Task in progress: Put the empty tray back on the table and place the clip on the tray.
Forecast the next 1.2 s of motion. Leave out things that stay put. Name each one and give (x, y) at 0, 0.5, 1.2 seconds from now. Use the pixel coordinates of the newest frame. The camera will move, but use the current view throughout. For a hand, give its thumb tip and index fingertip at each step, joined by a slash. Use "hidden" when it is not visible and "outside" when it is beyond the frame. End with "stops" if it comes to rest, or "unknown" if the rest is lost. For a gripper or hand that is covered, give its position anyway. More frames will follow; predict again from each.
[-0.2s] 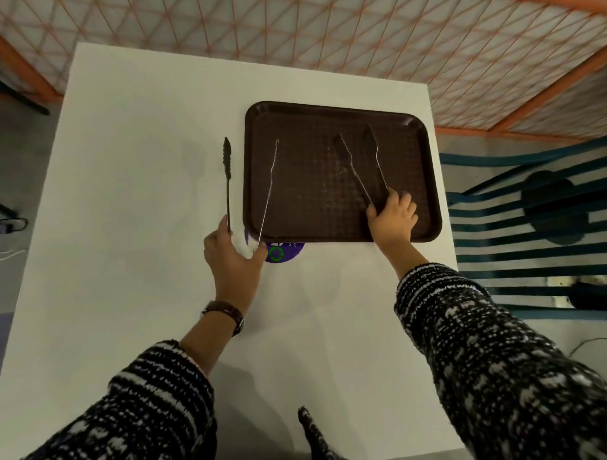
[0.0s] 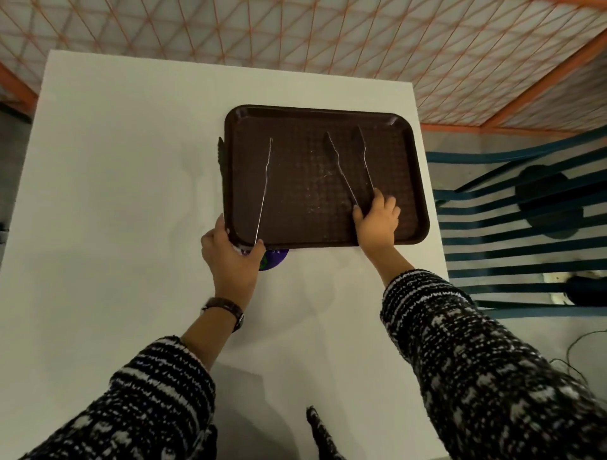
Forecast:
metal tongs: (244, 199) (280, 177) (290, 166)
left hand: (262, 242)/(227, 215) (297, 218)/(260, 192) (303, 202)/(267, 181)

